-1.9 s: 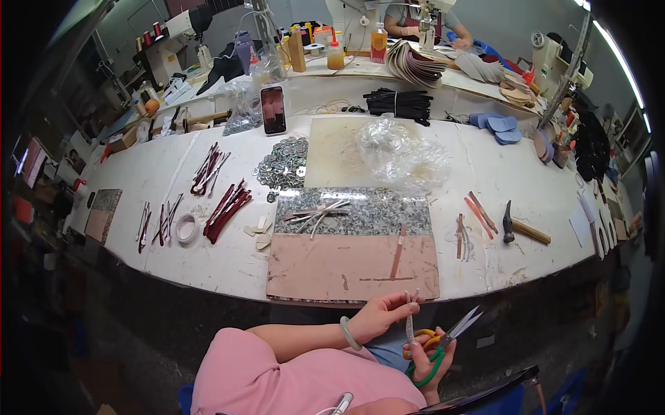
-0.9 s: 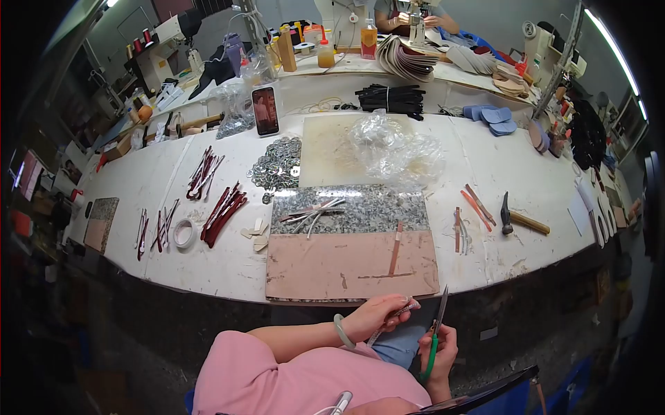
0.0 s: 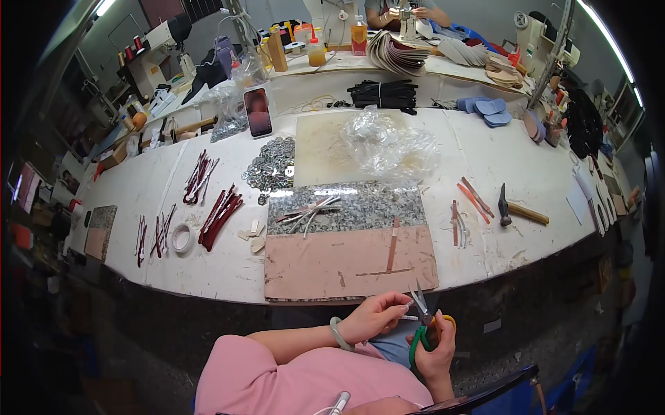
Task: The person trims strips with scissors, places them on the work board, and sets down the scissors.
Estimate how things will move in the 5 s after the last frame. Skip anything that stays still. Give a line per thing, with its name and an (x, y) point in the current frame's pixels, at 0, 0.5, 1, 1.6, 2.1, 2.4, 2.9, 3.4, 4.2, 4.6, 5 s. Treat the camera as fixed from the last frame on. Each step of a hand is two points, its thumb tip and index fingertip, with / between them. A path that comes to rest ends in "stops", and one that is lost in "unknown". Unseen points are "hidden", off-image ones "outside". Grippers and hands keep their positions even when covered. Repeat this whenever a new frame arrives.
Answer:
bunch of silver rhinestone strips: (403, 315) (401, 310) (404, 320) (406, 323) (409, 324) (410, 326) (409, 327) (410, 326) (395, 337) stops
left hand: (406, 307)/(414, 303) (401, 304)/(409, 300) (403, 312)/(410, 304) (405, 316)/(413, 308) (410, 318)/(415, 312) (410, 319)/(413, 314) (410, 322)/(410, 317) (411, 321)/(414, 314) (414, 318)/(419, 315) (412, 320)/(419, 314) (410, 324)/(419, 315)

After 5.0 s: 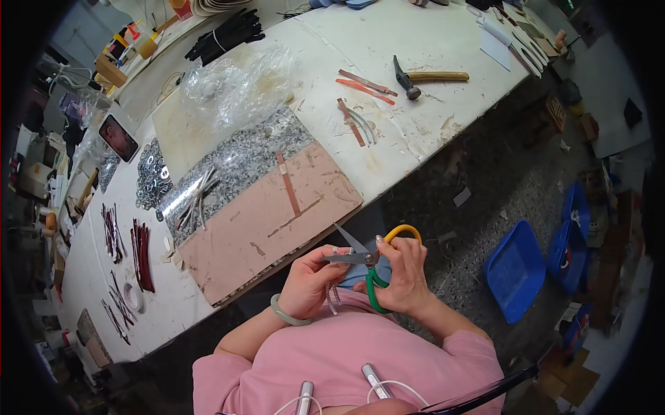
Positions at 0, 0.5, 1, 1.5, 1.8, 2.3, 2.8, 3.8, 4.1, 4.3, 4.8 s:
green and yellow handled scissors: (373, 258) (372, 258) (372, 259) (373, 259) (372, 260) (374, 259) (375, 261) (376, 251) (430, 231) (410, 248) (388, 256)
bunch of silver rhinestone strips: (331, 290) (330, 290) (326, 288) (324, 287) (324, 287) (326, 287) (326, 285) (355, 279) (353, 247) (348, 243) (327, 263)
left hand: (342, 268)/(348, 252) (342, 270)/(349, 254) (340, 263)/(346, 251) (340, 262)/(346, 253) (338, 262)/(346, 255) (342, 264)/(350, 255) (341, 262)/(349, 254) (367, 282)/(376, 275) (342, 253)/(346, 236) (332, 239)/(335, 222) (328, 236)/(341, 232)
right hand: (357, 287)/(381, 241) (357, 281)/(376, 238) (357, 282)/(377, 240) (358, 281)/(377, 241) (359, 283)/(378, 244) (360, 284)/(379, 240) (361, 280)/(379, 243) (363, 265)/(370, 236) (394, 255)/(411, 218) (378, 278)/(393, 239) (370, 277)/(385, 237)

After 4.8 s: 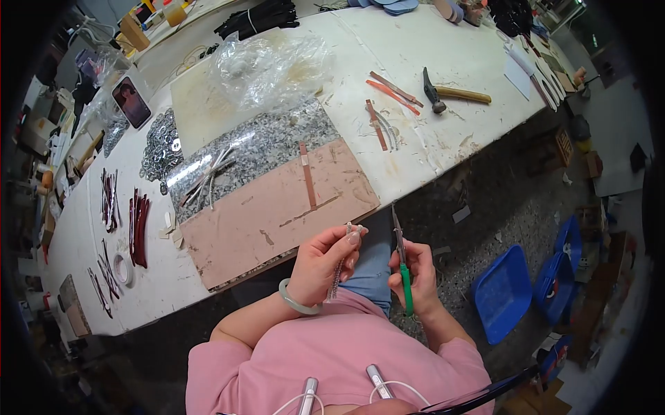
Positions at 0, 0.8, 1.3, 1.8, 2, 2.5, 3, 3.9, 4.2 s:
green and yellow handled scissors: (402, 261) (423, 229) (383, 121) (380, 119) (389, 121) (341, 206) (373, 227) (386, 296) (444, 274)
bunch of silver rhinestone strips: (341, 260) (309, 142) (289, 160) stops
bunch of brown and silver strips: (379, 126) (379, 126) (379, 126) (372, 121) (372, 128) (308, 195) (278, 219) (339, 238) (384, 256)
flat brown strip: (308, 176) (294, 174) (285, 173) (287, 181) stops
left hand: (351, 235)/(363, 232) (301, 169)/(302, 142) (326, 199)/(322, 172) (329, 201)/(325, 179) (323, 185)/(324, 169) (302, 199)/(321, 185) (283, 210)/(295, 197) (370, 238)/(368, 249) (388, 266)/(392, 235)
right hand: (382, 280)/(401, 242) (405, 236)/(424, 212) (386, 126)/(397, 116) (384, 126)/(392, 113) (375, 142)/(388, 122) (326, 220)/(338, 191) (353, 245)/(367, 210) (415, 306)/(372, 288) (452, 291)/(430, 262)

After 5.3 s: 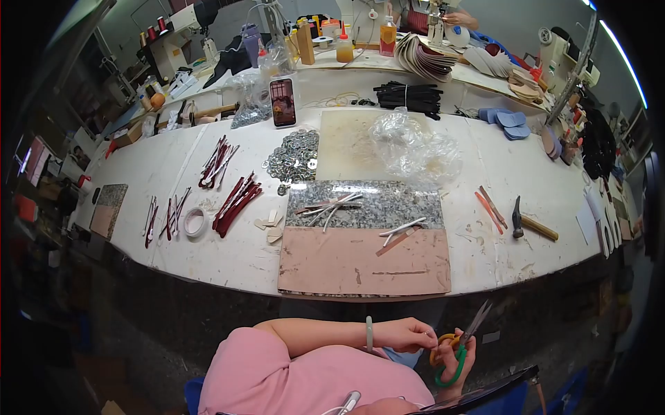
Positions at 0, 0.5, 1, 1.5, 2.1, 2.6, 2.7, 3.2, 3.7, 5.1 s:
green and yellow handled scissors: (461, 342) (461, 339) (475, 337) (454, 333) (449, 327) (448, 328) (447, 329) (445, 333) (436, 355) (448, 337)
bunch of brown and silver strips: (434, 343) (436, 344) (432, 311) (430, 315) (429, 313) (429, 315) (429, 315) (426, 317) hidden (423, 314)
left hand: (434, 341)/(427, 352) (435, 336)/(425, 351) (429, 308)/(439, 314) (428, 316)/(434, 313) (426, 316)/(434, 311) (429, 318)/(436, 316) (429, 318)/(436, 315) (426, 319)/(430, 321) (430, 329)/(432, 328) (430, 323)/(437, 319)
right hand: (443, 346)/(458, 332) (444, 341)/(459, 331) (458, 334)/(476, 327) (431, 344)/(466, 321) (428, 340)/(463, 319) (427, 339)/(460, 319) (426, 339)/(459, 319) (422, 345)/(455, 325) (427, 353)/(440, 349) (422, 347)/(461, 327)

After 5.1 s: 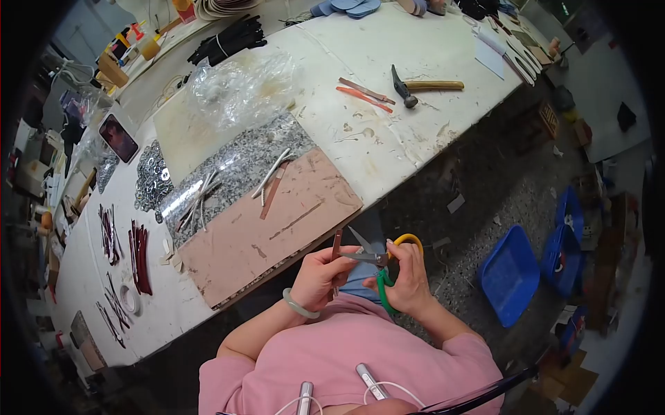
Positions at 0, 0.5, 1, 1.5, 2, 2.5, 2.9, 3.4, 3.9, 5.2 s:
green and yellow handled scissors: (384, 260) (385, 259) (385, 263) (385, 263) (402, 259) (388, 260) (397, 258) (403, 255) (403, 252) (394, 251)
bunch of brown and silver strips: (337, 255) (337, 257) (336, 258) (337, 259) (345, 259) (339, 258) (343, 259) (371, 280) (370, 277) (333, 244)
left hand: (352, 260)/(359, 249) (351, 262)/(358, 251) (355, 262)/(355, 260) (358, 262)/(356, 258) (361, 260)/(366, 254) (359, 263)/(361, 257) (361, 261)/(365, 258) (374, 288)/(382, 298) (364, 288)/(371, 278) (331, 241)/(349, 242)
right hand: (365, 284)/(391, 244) (369, 280)/(393, 243) (367, 280)/(394, 248) (369, 279)/(394, 250) (381, 273)/(400, 247) (372, 279)/(398, 244) (379, 274)/(394, 250) (379, 275)/(389, 242) (381, 272)/(391, 240) (393, 256)/(382, 244)

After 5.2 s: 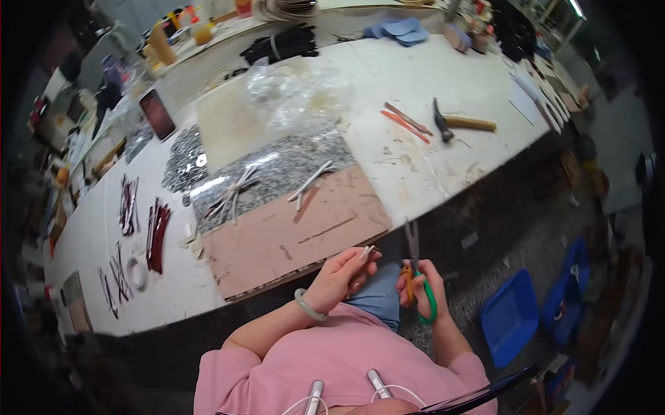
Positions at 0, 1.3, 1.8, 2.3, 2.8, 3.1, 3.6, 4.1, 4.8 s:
green and yellow handled scissors: (417, 272) (403, 273) (403, 276) (404, 281) (435, 285) (417, 289) (409, 287) stops
bunch of brown and silver strips: (364, 256) (365, 280) (374, 285) (379, 288) (390, 280) (388, 290) (388, 296) stops
left hand: (364, 254)/(378, 257) (372, 268)/(380, 267) (377, 273)/(381, 272) (382, 276)/(383, 276) (387, 280)/(396, 282) (388, 286)/(394, 280) (388, 289)/(392, 281) (389, 291)/(394, 285) (390, 292)/(391, 290)
right hand: (417, 276)/(405, 265) (378, 296)/(413, 257) (382, 294)/(411, 259) (386, 296)/(409, 269) (419, 288)/(431, 278) (395, 307)/(425, 273) (395, 303)/(421, 272) (397, 301)/(417, 273) (403, 298)/(420, 273)

